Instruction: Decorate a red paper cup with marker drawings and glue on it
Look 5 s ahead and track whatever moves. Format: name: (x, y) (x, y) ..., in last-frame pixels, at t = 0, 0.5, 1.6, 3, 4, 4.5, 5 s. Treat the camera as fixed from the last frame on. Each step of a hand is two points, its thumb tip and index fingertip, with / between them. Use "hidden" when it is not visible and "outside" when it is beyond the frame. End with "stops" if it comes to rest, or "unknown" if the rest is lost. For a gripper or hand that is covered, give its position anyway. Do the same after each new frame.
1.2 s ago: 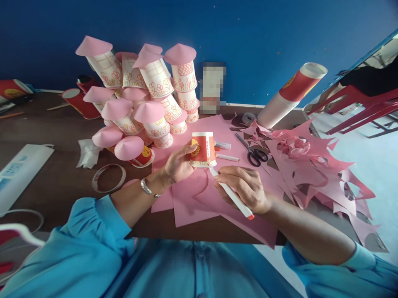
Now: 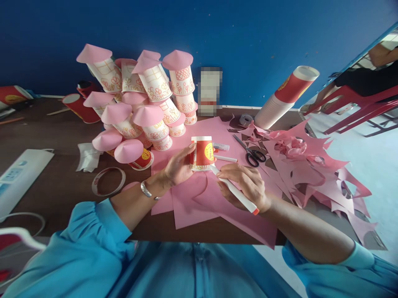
red paper cup with yellow emblems: (203, 153) (203, 154) (206, 154) (207, 159) (208, 160) stops
white marker with red end: (236, 192) (237, 191) (233, 185) (247, 163) (239, 184) (230, 187) (228, 187)
left hand: (197, 140)/(212, 146) (197, 141)/(212, 144) (200, 150)/(212, 147) (210, 162)/(215, 152) (220, 173)/(223, 152) (220, 179)/(219, 156) (220, 181)/(219, 154)
right hand: (219, 178)/(217, 180) (220, 177)/(217, 180) (219, 175)/(215, 171) (226, 154)/(227, 156) (222, 166)/(220, 173) (216, 170)/(214, 175) (214, 172)/(213, 176)

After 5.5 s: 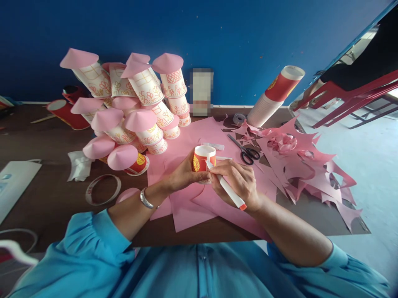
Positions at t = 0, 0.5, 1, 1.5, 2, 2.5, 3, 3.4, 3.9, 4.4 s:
left hand: (216, 177)/(216, 154) (212, 175)/(217, 156) (209, 173)/(211, 160) (207, 170)/(215, 152) (207, 168)/(215, 147) (203, 167)/(212, 153) (210, 171)/(218, 149) (209, 174)/(218, 150) (207, 169)/(215, 146) (204, 166)/(214, 147)

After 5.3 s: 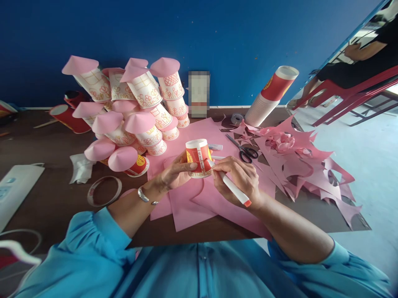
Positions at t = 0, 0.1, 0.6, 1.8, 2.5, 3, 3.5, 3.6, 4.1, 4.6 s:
white marker with red end: (231, 185) (233, 186) (223, 188) (231, 186) (228, 186) (228, 188) (231, 189) (238, 185) (235, 163) (233, 173)
left hand: (200, 164)/(212, 148) (201, 165)/(213, 147) (206, 172)/(213, 148) (205, 168)/(215, 147) (206, 170)/(215, 146) (206, 169)/(214, 145) (205, 169)/(214, 146) (203, 167)/(212, 147) (197, 154)/(206, 147) (205, 162)/(209, 146)
right hand: (216, 167)/(212, 175) (217, 168)/(212, 175) (210, 172)/(206, 177) (216, 167)/(213, 174) (215, 168)/(212, 175) (215, 171)/(211, 179) (217, 171)/(213, 178) (219, 169)/(217, 169) (221, 155)/(220, 149) (218, 166)/(217, 156)

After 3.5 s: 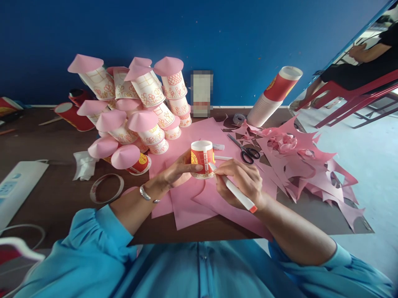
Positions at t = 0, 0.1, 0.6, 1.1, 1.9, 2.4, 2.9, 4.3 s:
white marker with red end: (233, 189) (240, 184) (237, 163) (235, 172) (226, 183) (225, 187) (230, 203) (221, 188)
left hand: (207, 168)/(216, 146) (205, 166)/(214, 146) (199, 154)/(208, 146) (207, 161)/(211, 146) (202, 157)/(212, 146) (208, 167)/(215, 149) (192, 161)/(208, 148) (214, 175)/(208, 149)
right hand: (219, 171)/(215, 177) (222, 169)/(219, 168) (223, 155)/(222, 149) (220, 165)/(219, 155) (212, 175)/(207, 165) (212, 173)/(209, 175) (211, 189)/(210, 188) (207, 174)/(205, 177)

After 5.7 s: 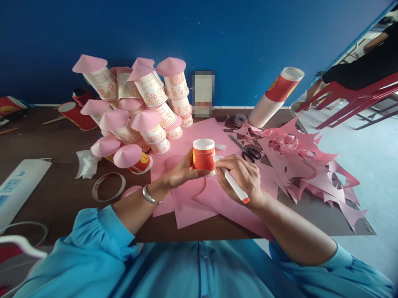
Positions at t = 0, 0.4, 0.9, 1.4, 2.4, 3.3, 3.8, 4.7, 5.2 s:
white marker with red end: (232, 182) (231, 183) (229, 188) (223, 186) (223, 188) (230, 186) (221, 185) (229, 181) (229, 185)
left hand: (214, 173)/(218, 151) (212, 172)/(213, 157) (212, 170)/(212, 151) (215, 176)/(210, 150) (214, 171)/(210, 149) (212, 169)/(212, 151) (216, 173)/(209, 148) (212, 169)/(211, 148) (213, 169)/(215, 147)
right hand: (218, 165)/(215, 169) (218, 168)/(215, 174) (216, 172)/(212, 175) (211, 171)/(209, 175) (212, 172)/(210, 179) (216, 169)/(211, 174) (209, 172)/(207, 176) (217, 164)/(214, 170) (216, 168)/(212, 174)

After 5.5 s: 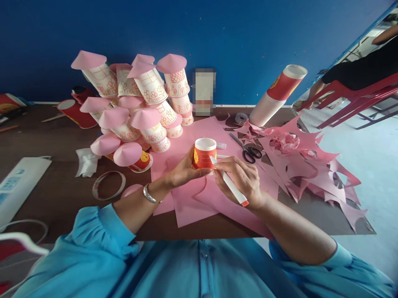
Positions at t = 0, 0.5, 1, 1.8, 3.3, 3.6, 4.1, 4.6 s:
red paper cup with yellow emblems: (205, 156) (204, 155) (204, 154) (198, 145) hidden (203, 148) (205, 150) (206, 152)
white marker with red end: (229, 182) (228, 184) (227, 185) (226, 168) (229, 159) (235, 157) (235, 183) (231, 184)
left hand: (216, 171)/(216, 147) (213, 171)/(214, 145) (213, 168)/(209, 148) (198, 147)/(210, 148) unknown
right hand: (216, 167)/(213, 171) (216, 168)/(213, 176) (216, 169)/(212, 176) (213, 162)/(208, 158) (220, 157)/(213, 151) (224, 153)/(218, 145) (220, 171)/(219, 174) (219, 171)/(217, 176)

